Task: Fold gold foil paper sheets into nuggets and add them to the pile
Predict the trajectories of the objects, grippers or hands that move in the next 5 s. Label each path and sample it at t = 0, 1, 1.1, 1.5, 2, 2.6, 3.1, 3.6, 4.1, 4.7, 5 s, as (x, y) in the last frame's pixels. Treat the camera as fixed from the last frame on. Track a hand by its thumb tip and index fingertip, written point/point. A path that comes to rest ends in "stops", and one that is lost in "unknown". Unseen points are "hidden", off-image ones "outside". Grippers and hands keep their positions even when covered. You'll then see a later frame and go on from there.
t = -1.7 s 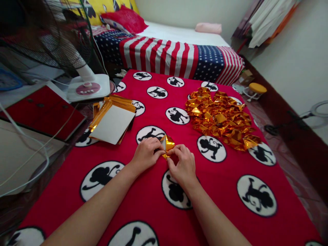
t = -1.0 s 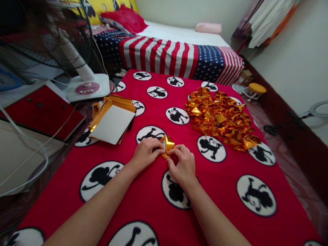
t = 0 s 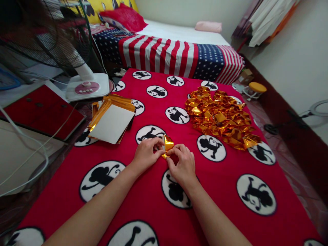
left hand: (163, 151)/(164, 146) (165, 151)/(167, 152) (164, 151)/(167, 153) (164, 151)/(167, 152) (165, 151)/(167, 152) (164, 151)/(163, 138) (165, 151)/(164, 147) (159, 144)/(164, 144) (154, 148)/(164, 149) (161, 146)/(169, 143) (162, 150)/(169, 150)
right hand: (169, 157)/(168, 155) (171, 155)/(168, 155) (170, 155)/(168, 155) (167, 154)/(169, 156) (170, 158)/(169, 155) (169, 161)/(168, 156) (168, 160)/(164, 159) (168, 160)/(167, 161) (179, 151)/(176, 152) stops

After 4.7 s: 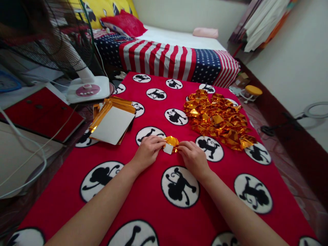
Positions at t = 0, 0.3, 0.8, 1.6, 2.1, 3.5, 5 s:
left hand: (161, 147)/(168, 144) (162, 150)/(169, 150) (162, 153)/(167, 150) (166, 149)/(168, 150) (167, 146)/(165, 148) stops
right hand: (180, 149)/(176, 149) (180, 150)/(175, 152) (180, 153)/(177, 153) (180, 153)/(176, 153) (180, 150)/(181, 154) stops

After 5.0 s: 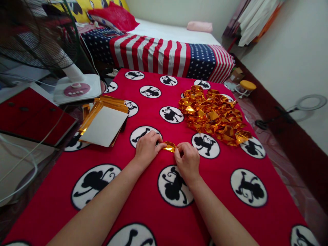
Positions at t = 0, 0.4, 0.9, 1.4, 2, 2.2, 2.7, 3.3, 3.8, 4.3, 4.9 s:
folded gold foil paper: (170, 147) (169, 149) (154, 146) (154, 148) (154, 147) (155, 147) (156, 147) (160, 143) (159, 145) (160, 148) (158, 148)
left hand: (165, 144)/(161, 144) (165, 144)/(161, 146) (159, 147)/(159, 145) (158, 148)/(159, 146) (155, 143)/(154, 143) (155, 143)/(155, 143) (157, 144)/(157, 145) (153, 142)/(154, 147) (154, 141)/(155, 144) (157, 143)/(157, 146) (158, 144)/(159, 147)
right hand: (178, 149)/(178, 153) (178, 149)/(178, 153) (162, 148)/(163, 153) (161, 148)/(162, 154) (158, 149)/(160, 149) (159, 149)/(162, 150) (158, 148)/(160, 146) (168, 143)/(169, 145) (165, 145)/(166, 147) (164, 146)/(163, 147) (163, 147)/(162, 150)

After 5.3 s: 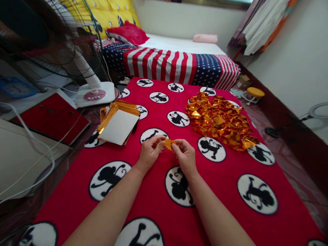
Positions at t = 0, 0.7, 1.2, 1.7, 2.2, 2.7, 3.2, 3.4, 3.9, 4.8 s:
folded gold foil paper: (168, 144) (167, 143) (167, 143) (167, 143) (167, 143) (166, 143) (160, 134) (160, 134) (162, 137) (166, 143)
left hand: (165, 143)/(166, 139) (168, 147)/(168, 138) (166, 147)/(168, 139) (166, 146)/(169, 139) (163, 144)/(168, 139) (161, 144)/(167, 138) (153, 136)/(153, 129) (155, 136)/(154, 130) (155, 138)/(157, 132) (159, 143)/(161, 138)
right hand: (173, 144)/(173, 144) (174, 143)/(174, 141) (173, 143)/(173, 143) (173, 143)/(173, 142) (172, 144)/(171, 143) (173, 143)/(171, 142) (175, 143)/(178, 134) (169, 146)/(170, 135) (177, 135)/(175, 128) (175, 143)/(171, 141)

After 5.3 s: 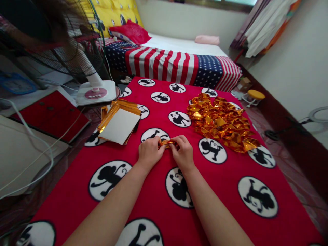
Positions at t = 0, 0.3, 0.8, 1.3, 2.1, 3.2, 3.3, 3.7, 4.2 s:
left hand: (163, 144)/(159, 144) (161, 144)/(161, 143) (159, 142)/(159, 142) (161, 142)/(159, 145) (160, 146)/(158, 150) stops
right hand: (172, 143)/(170, 141) (172, 142)/(170, 143) (176, 142)/(174, 141) (177, 142)/(175, 145) (178, 149)/(178, 155) (177, 149)/(179, 157) (177, 149)/(180, 156) (177, 150)/(182, 155) (178, 150)/(182, 154)

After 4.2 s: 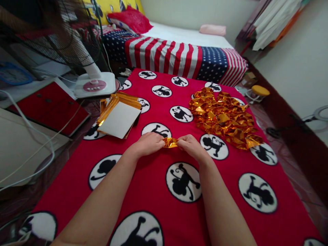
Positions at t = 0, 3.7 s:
folded gold foil paper: (171, 143) (172, 136)
right hand: (179, 145)/(183, 150) (178, 135)/(180, 140)

